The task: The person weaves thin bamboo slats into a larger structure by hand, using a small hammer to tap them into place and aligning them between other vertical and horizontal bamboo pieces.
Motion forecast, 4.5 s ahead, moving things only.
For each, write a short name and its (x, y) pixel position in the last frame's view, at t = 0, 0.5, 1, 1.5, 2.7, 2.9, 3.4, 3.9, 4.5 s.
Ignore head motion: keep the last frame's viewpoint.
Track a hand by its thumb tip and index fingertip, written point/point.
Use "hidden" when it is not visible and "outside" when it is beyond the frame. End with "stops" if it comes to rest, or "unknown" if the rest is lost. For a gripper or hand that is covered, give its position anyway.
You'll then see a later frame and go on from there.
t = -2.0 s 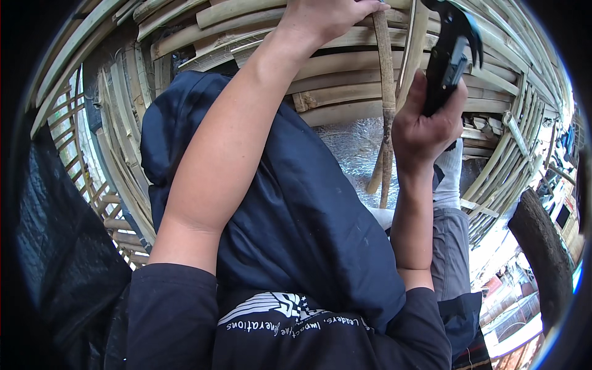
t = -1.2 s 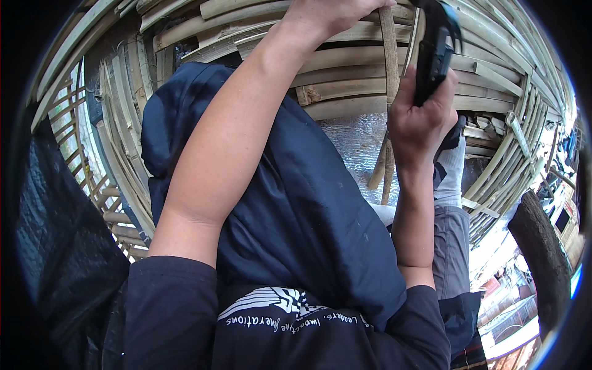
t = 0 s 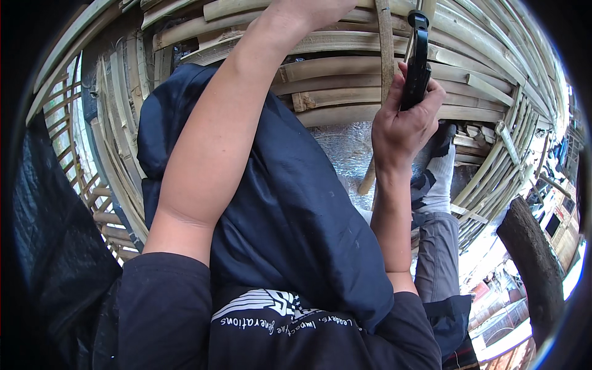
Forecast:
black claw hammer: (417, 57) (422, 54) (432, 61) (423, 67) (434, 76) (435, 78) (415, 68) (437, 67) (457, 76)
thin brown bamboo slat: (388, 81) (396, 68) (396, 67) (390, 71) (392, 76) (391, 78) (386, 74) (386, 84) (388, 84)
right hand: (395, 72)/(415, 77) (393, 75)/(412, 75) (396, 78)/(410, 72) (394, 85)/(404, 77) (400, 79)/(414, 81) (402, 78)/(415, 80) (391, 77)/(403, 76) (408, 78)/(425, 74) (408, 86)/(435, 69)

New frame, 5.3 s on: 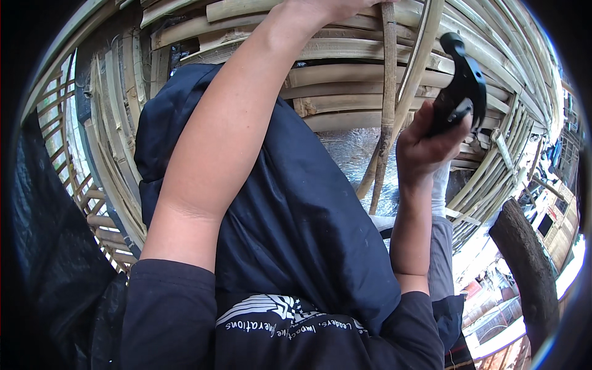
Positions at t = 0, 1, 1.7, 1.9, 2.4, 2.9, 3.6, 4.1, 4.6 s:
black claw hammer: (461, 88) (468, 96) (460, 76) (454, 79) (426, 64) (422, 67) (423, 62) (474, 91) (440, 81)
right hand: (418, 95)/(448, 84) (418, 88)/(441, 75) (414, 83)/(433, 71) (416, 86)/(435, 77) (407, 81)/(428, 74) (411, 84)/(427, 74) (409, 77)/(427, 66) (428, 95)/(447, 89) (419, 94)/(427, 100)

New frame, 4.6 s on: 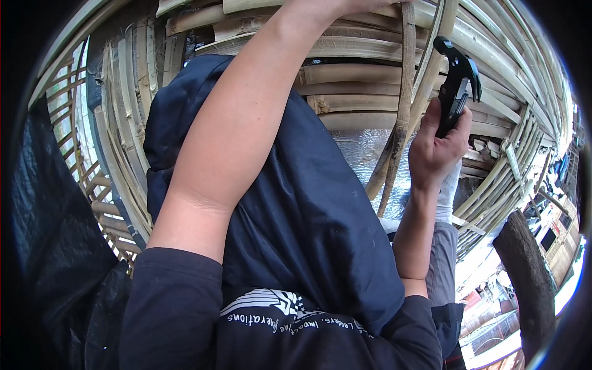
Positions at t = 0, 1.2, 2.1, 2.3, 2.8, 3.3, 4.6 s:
black claw hammer: (457, 87) (517, 148) (512, 151) (438, 68) (456, 91) (447, 84) (469, 76)
right hand: (436, 98)/(443, 105) (483, 137)/(496, 120) (477, 133)/(489, 118) (427, 87)/(440, 86) (429, 106)/(446, 102) (429, 96)/(434, 96) (446, 87)/(455, 84)

